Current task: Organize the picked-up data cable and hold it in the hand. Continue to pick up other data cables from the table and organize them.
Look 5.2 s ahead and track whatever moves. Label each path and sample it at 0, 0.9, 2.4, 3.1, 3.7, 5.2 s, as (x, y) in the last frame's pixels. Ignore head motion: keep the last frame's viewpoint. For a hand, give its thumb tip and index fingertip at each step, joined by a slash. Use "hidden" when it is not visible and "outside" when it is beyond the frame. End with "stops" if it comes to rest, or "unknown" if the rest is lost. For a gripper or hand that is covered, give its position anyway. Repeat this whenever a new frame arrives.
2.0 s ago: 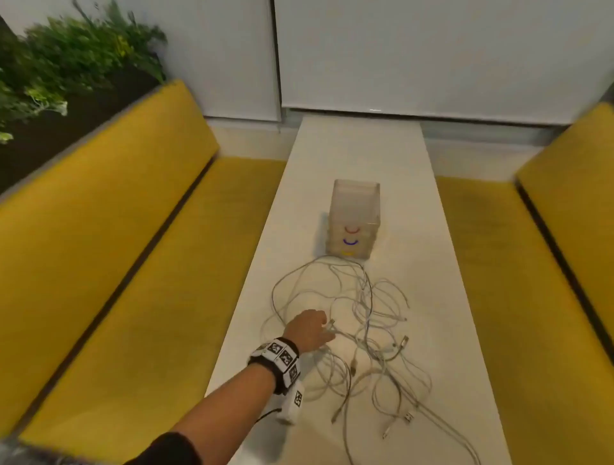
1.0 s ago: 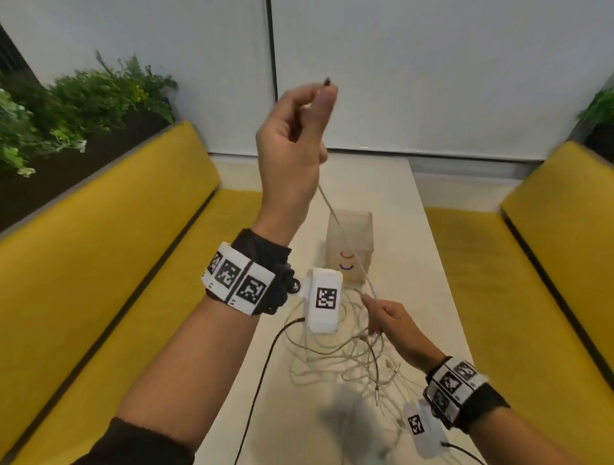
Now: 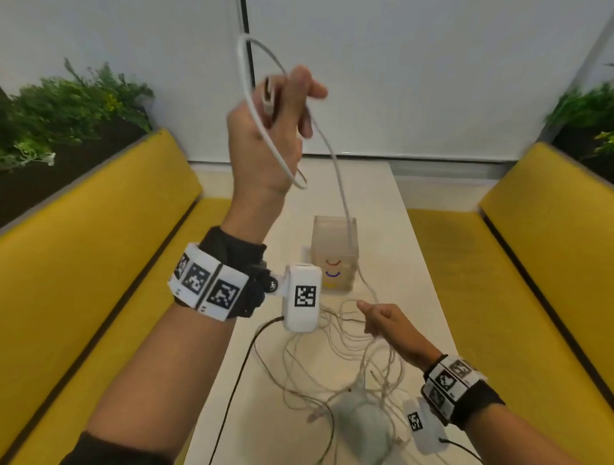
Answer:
bunch of white and grey data cables: (350, 336) (322, 351) (336, 348) (335, 349) (333, 355) (348, 343)
left hand: (295, 77)/(317, 100) (307, 253)/(299, 256) (223, 127)/(239, 140) (304, 211)/(299, 222) (291, 240)/(289, 249) (323, 223)/(318, 242)
right hand: (358, 303)/(374, 334) (344, 346)/(343, 340) (373, 298)/(396, 317) (393, 327)/(387, 321) (380, 279)/(382, 278) (354, 248)/(351, 249)

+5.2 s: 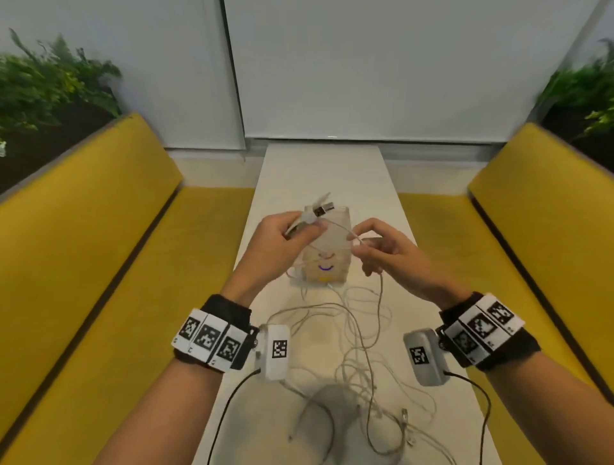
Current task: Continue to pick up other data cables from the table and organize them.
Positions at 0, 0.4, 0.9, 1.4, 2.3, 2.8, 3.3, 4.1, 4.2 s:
bunch of white and grey data cables: (353, 355) (334, 354) (344, 368) (322, 366) (350, 379) (334, 383) (350, 385) stops
left hand: (320, 221)/(316, 244) (206, 134)/(200, 157) (259, 180)/(270, 193) (293, 233)/(294, 243) (329, 261)/(325, 261) (259, 193)/(265, 199) (349, 252)/(345, 265) (268, 192)/(264, 202) (270, 207)/(262, 216)
right hand: (354, 247)/(351, 247) (390, 289)/(416, 316) (386, 320)/(378, 324) (337, 293)/(348, 308) (326, 298)/(326, 294) (370, 320)/(392, 341) (370, 298)/(390, 303) (425, 284)/(435, 306) (431, 270)/(447, 294)

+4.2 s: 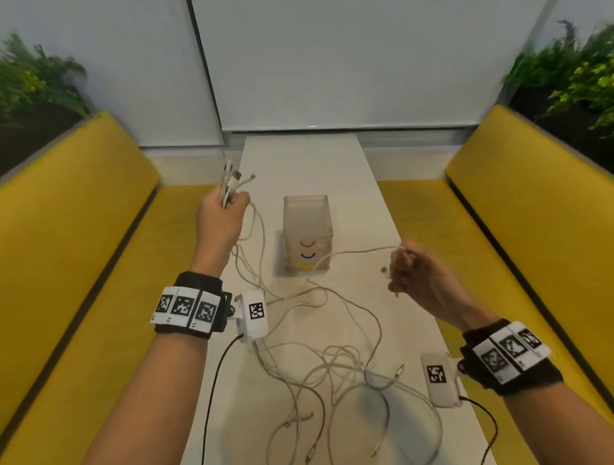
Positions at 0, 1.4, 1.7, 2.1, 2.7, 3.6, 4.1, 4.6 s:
bunch of white and grey data cables: (326, 357) (324, 349) (314, 342) (312, 329) (335, 292) (299, 318) (328, 329) (302, 314)
left hand: (243, 196)/(236, 205) (326, 275)/(326, 273) (282, 250)/(282, 257) (276, 241)/(270, 251) (350, 227)/(348, 228) (262, 184)/(260, 179) (231, 176)/(235, 192) (78, 138)/(109, 169)
right hand: (401, 246)/(416, 267) (322, 271)/(324, 285) (350, 270)/(357, 286) (387, 253)/(380, 253) (345, 224)/(356, 204) (359, 227)/(363, 253) (360, 244)/(383, 262) (413, 292)/(423, 312)

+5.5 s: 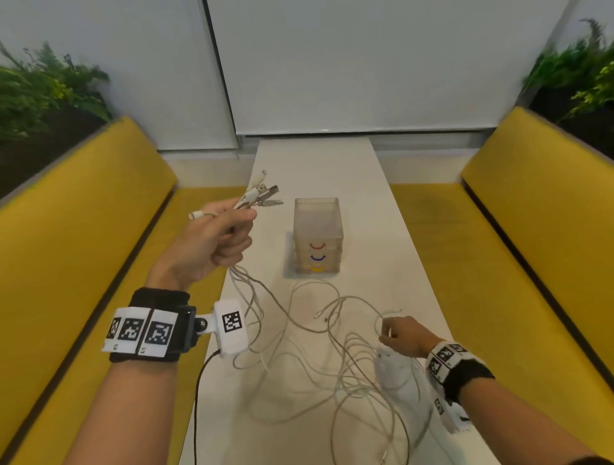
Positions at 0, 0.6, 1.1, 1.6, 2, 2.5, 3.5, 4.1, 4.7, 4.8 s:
bunch of white and grey data cables: (321, 350) (306, 349) (316, 316) (332, 309) (330, 308) (320, 312) (303, 315) (303, 341) (296, 336) (296, 335)
left hand: (258, 213)/(235, 228) (226, 223)/(207, 225) (250, 204)/(247, 217) (329, 212)/(341, 220) (305, 197)/(317, 214) (291, 194)/(282, 193) (191, 154)/(176, 172) (252, 179)/(259, 183) (217, 153)/(224, 164) (224, 160)/(231, 171)
right hand: (381, 339)/(388, 346) (375, 348)/(376, 344) (395, 222)/(390, 220) (353, 199)/(336, 184) (330, 227)/(328, 202) (364, 255)/(363, 271) (400, 296)/(425, 308) (423, 312)/(407, 291) (402, 428)/(408, 422) (407, 415)/(414, 412)

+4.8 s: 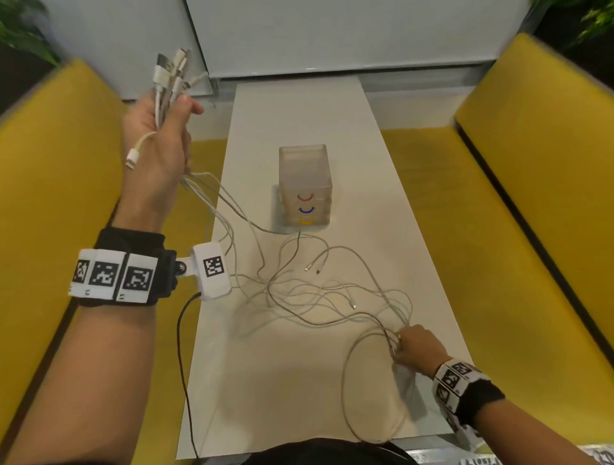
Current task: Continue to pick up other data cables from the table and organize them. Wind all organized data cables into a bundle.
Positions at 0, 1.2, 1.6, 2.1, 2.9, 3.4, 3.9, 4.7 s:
bunch of white and grey data cables: (286, 288) (336, 285) (326, 290) (330, 287) (317, 250) (304, 220) (345, 270) (330, 201)
left hand: (185, 94)/(196, 109) (347, 234)/(353, 226) (348, 234)/(351, 223) (347, 232)/(354, 238) (272, 127)/(288, 154) (156, 94)/(177, 122) (343, 274)/(356, 232) (301, 181)/(306, 180)
right hand: (396, 352)/(402, 350) (349, 228)/(338, 226) (309, 253)/(324, 228) (329, 224)/(318, 209) (306, 252)/(317, 181) (344, 276)/(370, 283) (348, 261)/(353, 265) (356, 236)/(383, 241)

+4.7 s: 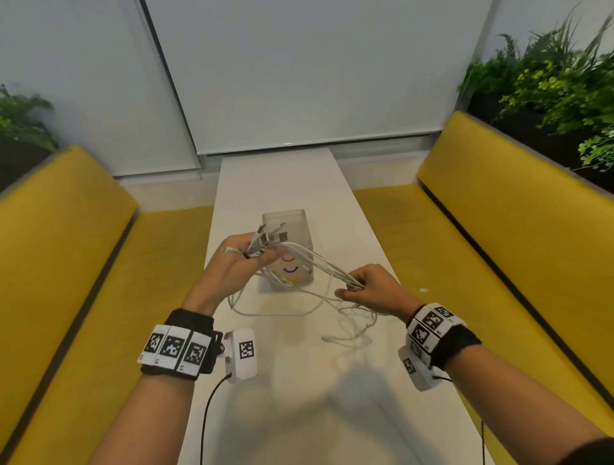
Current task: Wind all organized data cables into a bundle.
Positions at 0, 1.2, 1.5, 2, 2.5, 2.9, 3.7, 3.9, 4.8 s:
bunch of white and grey data cables: (309, 264) (325, 261) (313, 242) (302, 231) (320, 308) (307, 290) (280, 236) (288, 239) (318, 258)
left hand: (281, 249)/(286, 248) (331, 229)/(329, 225) (300, 226)/(299, 222) (233, 184)/(233, 182) (317, 245)/(319, 241) (300, 188)/(271, 218) (133, 124)/(123, 171) (153, 136)/(140, 179) (314, 178)/(288, 205)
right hand: (336, 294)/(361, 296) (304, 273)/(311, 223) (320, 265)/(323, 258) (384, 302)/(411, 317) (382, 263)/(365, 230) (265, 281)/(271, 265) (368, 313)/(382, 300) (374, 331)/(372, 296) (281, 272)/(276, 255)

